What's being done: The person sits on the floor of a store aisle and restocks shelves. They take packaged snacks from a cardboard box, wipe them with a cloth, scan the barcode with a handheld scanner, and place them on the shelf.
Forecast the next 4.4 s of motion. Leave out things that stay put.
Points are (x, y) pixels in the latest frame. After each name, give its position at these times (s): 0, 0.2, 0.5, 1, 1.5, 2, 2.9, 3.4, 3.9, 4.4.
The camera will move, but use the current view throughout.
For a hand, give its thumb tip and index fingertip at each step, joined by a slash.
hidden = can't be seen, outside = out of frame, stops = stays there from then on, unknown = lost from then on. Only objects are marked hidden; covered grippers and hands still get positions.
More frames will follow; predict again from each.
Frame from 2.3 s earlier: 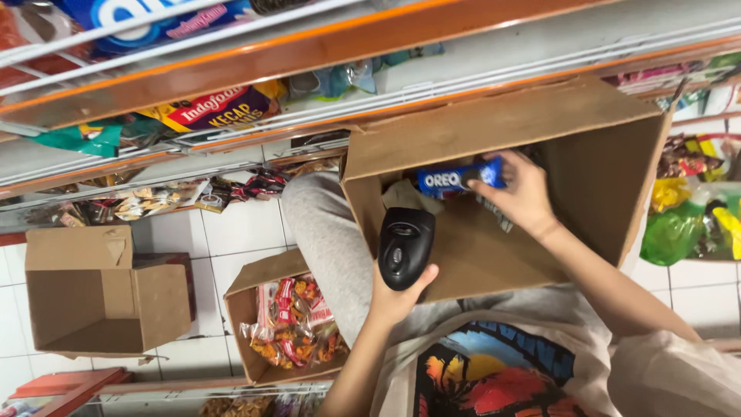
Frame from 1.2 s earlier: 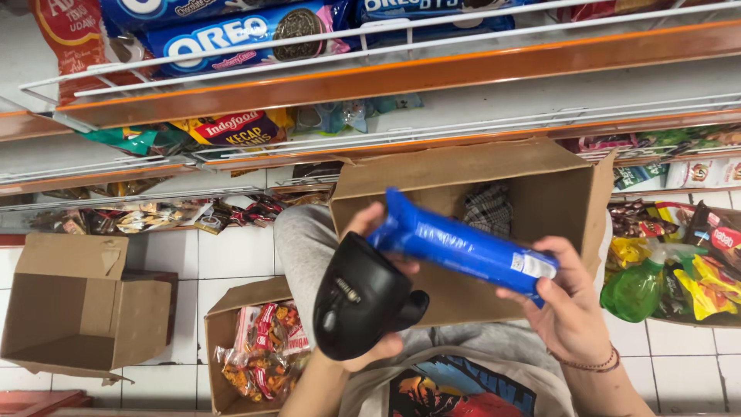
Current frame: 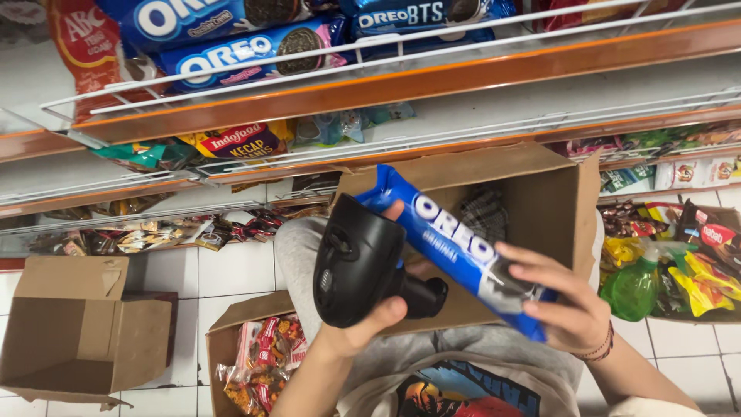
blue Oreo Original pack: (461, 248) (446, 235) (430, 212) outside outside outside outside outside hidden hidden
blue and red Oreo Red Velvet pack: (433, 206) (433, 206) (433, 206) (433, 206) (433, 206) (433, 206) (433, 206) (433, 206) (433, 206) (418, 242)
black barcode scanner: (361, 262) (333, 265) (311, 291) (334, 165) (359, 45) (364, 18) outside (382, 153) (366, 261) (363, 275)
left hand: (402, 307)/(382, 212) (385, 308)/(356, 212) (394, 317)/(357, 228) (415, 191)/(385, 126) (427, 122)/(334, 5) (428, 110)/(399, 21) (435, 99)/outside (426, 225)/(414, 159) (397, 302)/(388, 288) (391, 315)/(382, 305)
right hand: (501, 320)/(522, 302) (488, 300)/(536, 260) (514, 270)/(503, 215) (609, 42)/outside outside outside outside (536, 131)/(555, 114) (415, 274)/(411, 266) (434, 255)/(431, 243)

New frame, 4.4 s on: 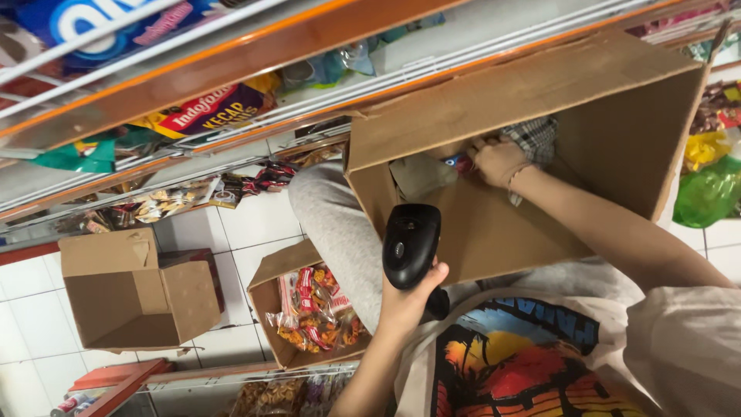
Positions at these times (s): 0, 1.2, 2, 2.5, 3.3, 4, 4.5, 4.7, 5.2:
blue and red Oreo Red Velvet pack: (461, 163) (540, 188) (667, 268) (633, 239) (527, 242) (538, 182) (494, 235) (489, 218) (597, 168)
black barcode scanner: (411, 246) (455, 194) (522, 153) stops
olive green cloth: (421, 176) (421, 176) (408, 144) (509, 140) (540, 213) (452, 258) (426, 174) (460, 164) (492, 231)
left hand: (445, 267)/(432, 256) (453, 221)/(422, 160) (413, 163)/(413, 158) (480, 156)/(473, 138) (543, 223)/(509, 167) (444, 251)/(446, 213) (433, 191)/(410, 154) (469, 198)/(443, 147) (483, 251)/(515, 241)
right hand: (476, 168)/(471, 154) (516, 208)/(523, 172) (626, 189)/(570, 191) (607, 187)/(558, 181) (522, 206)/(498, 171) (582, 117)/(514, 116) (500, 210)/(477, 175) (491, 201)/(482, 171) (610, 167)/(564, 123)

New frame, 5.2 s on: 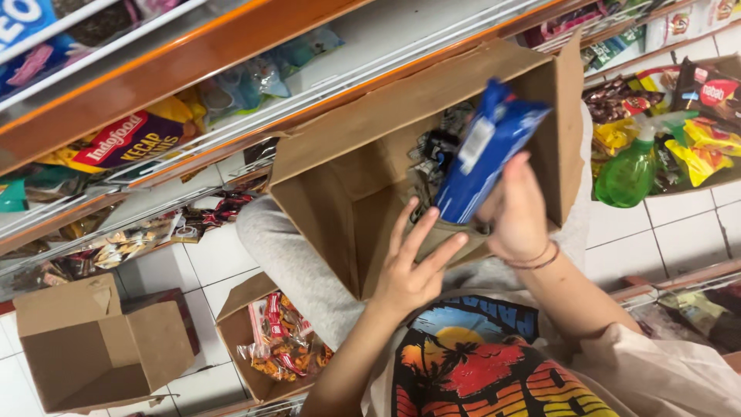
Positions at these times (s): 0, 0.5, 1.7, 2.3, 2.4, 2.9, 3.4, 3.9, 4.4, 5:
blue and red Oreo Red Velvet pack: (486, 154) (632, 146) (591, 201) (492, 182) (484, 215) (438, 191) (487, 204) (463, 221) (627, 152) (605, 175)
black barcode scanner: (440, 151) (440, 151) (440, 151) (440, 151) (440, 151) (440, 151) (440, 151) (440, 151) (440, 151) (425, 166)
olive green cloth: (438, 232) (396, 164) hidden (376, 177) stops
checkered cloth: (446, 133) (446, 133) (479, 156) (484, 228) (467, 214) (429, 240) (408, 240) (419, 211) (488, 223) (466, 147)
left hand: (438, 254)/(461, 239) (443, 197)/(439, 161) (444, 178)/(443, 163) (523, 271)/(515, 224) (496, 242)/(481, 206) (467, 292)/(481, 265) (413, 248)/(398, 224) (444, 226)/(434, 194) (505, 242)/(508, 220) (415, 186)/(413, 169)
right hand: (523, 156)/(484, 123) (703, 143)/(642, 112) (646, 170)/(573, 163) (513, 188)/(489, 167) (489, 205)/(476, 182) (464, 200)/(448, 168) (517, 159)/(470, 145) (467, 202)/(453, 165) (712, 134)/(643, 109) (650, 173)/(610, 141)

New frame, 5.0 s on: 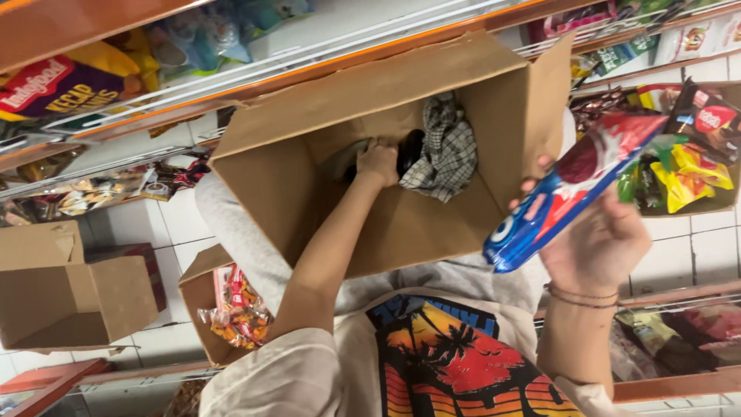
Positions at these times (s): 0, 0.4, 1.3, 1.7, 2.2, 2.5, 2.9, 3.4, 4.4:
blue and red Oreo Red Velvet pack: (570, 191) (528, 189) (494, 233) (473, 214) (438, 194) (403, 175) (341, 81) outside outside
black barcode scanner: (405, 151) (406, 152) (416, 266) (377, 287) (318, 294) (247, 280) (123, 267) hidden hidden
left hand: (393, 171)/(393, 153) (398, 182)/(390, 163) (400, 304)/(401, 253) (396, 312)/(395, 273) (375, 318)/(345, 227) (334, 285)/(301, 208) (294, 244)/(235, 162) (151, 26)/outside outside
right hand: (614, 196)/(581, 155) (548, 200)/(557, 143) (491, 252)/(471, 191) (500, 187)/(473, 162) (517, 174)/(502, 151) (480, 169)/(500, 143) (466, 86)/(454, 43) outside outside

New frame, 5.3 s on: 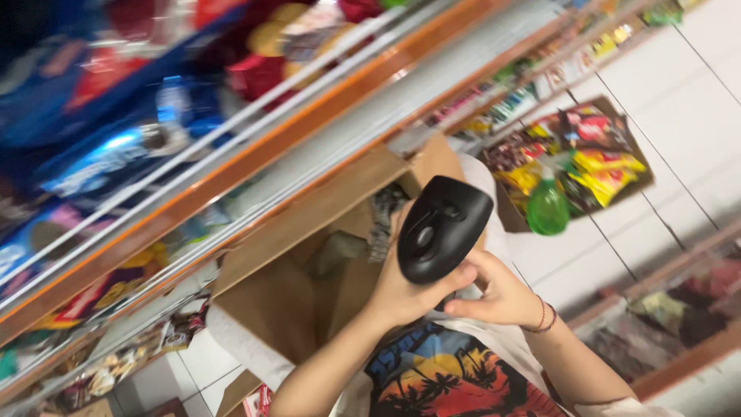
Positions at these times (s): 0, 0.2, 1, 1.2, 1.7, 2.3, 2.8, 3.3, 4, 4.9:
black barcode scanner: (442, 229) (542, 220) (604, 226) (596, 216) (606, 195) stops
olive green cloth: (338, 253) (338, 253) (338, 253) (338, 253) (338, 253) (338, 253) (364, 225) (378, 248) (371, 235) (344, 283)
checkered cloth: (387, 218) (387, 218) (387, 218) (387, 218) (387, 218) (387, 218) (387, 218) (416, 211) (402, 225) (348, 249)
large cardboard box with red side: (330, 261) (330, 261) (330, 261) (330, 261) (330, 261) (330, 261) (330, 261) (330, 261) (330, 261) (383, 245)
left hand: (474, 273)/(449, 213) (556, 264)/(532, 217) (591, 248)/(586, 221) (585, 248)/(581, 223) (597, 257)/(601, 238) (468, 259)/(470, 260) (379, 233)/(382, 217) (378, 239)/(379, 237) (368, 250)/(363, 243) (301, 283)/(297, 282)
right hand: (452, 310)/(438, 255) (503, 300)/(496, 262) (586, 226)/(576, 227) (582, 213)/(573, 218) (572, 203)/(568, 211) (560, 201)/(559, 193) (515, 188)/(516, 178) (410, 232)/(396, 213) (402, 204)/(419, 200) (383, 257)/(371, 241)

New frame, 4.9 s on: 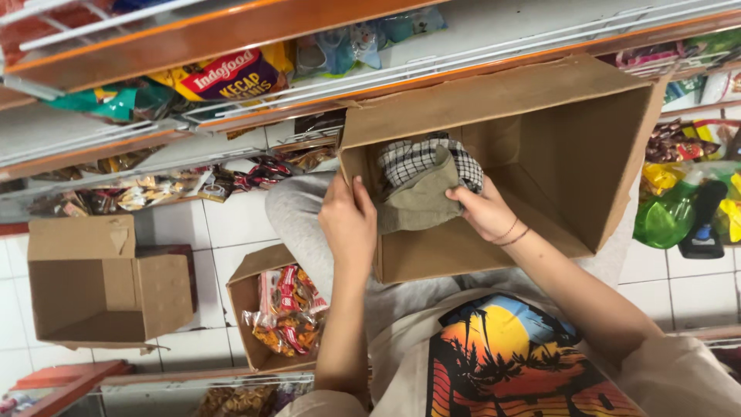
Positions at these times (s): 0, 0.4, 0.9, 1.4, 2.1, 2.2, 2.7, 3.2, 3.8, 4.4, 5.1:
olive green cloth: (419, 199) (402, 236) (307, 374) outside outside outside outside outside outside (429, 384) outside
checkered cloth: (428, 162) (419, 193) (316, 287) (227, 369) outside outside (36, 394) (57, 399) (44, 389) (447, 265) outside
large cardboard box with red side: (498, 171) (430, 201) outside outside (120, 406) (107, 411) (63, 402) outside outside outside hidden
left hand: (356, 177)/(349, 174) (310, 229)/(301, 217) (189, 363)/(154, 352) outside outside outside outside (137, 412)/outside (153, 410)/(120, 399) (403, 336)/(373, 275) (713, 365)/(731, 326)
right hand: (452, 193)/(444, 169) (449, 220)/(444, 186) (390, 303)/(369, 274) (341, 360)/(312, 326) (210, 366)/(180, 329) (166, 375)/(137, 346) (142, 350)/(121, 324) (151, 357)/(134, 332) (167, 346)/(146, 314) (493, 295)/(488, 245) outside

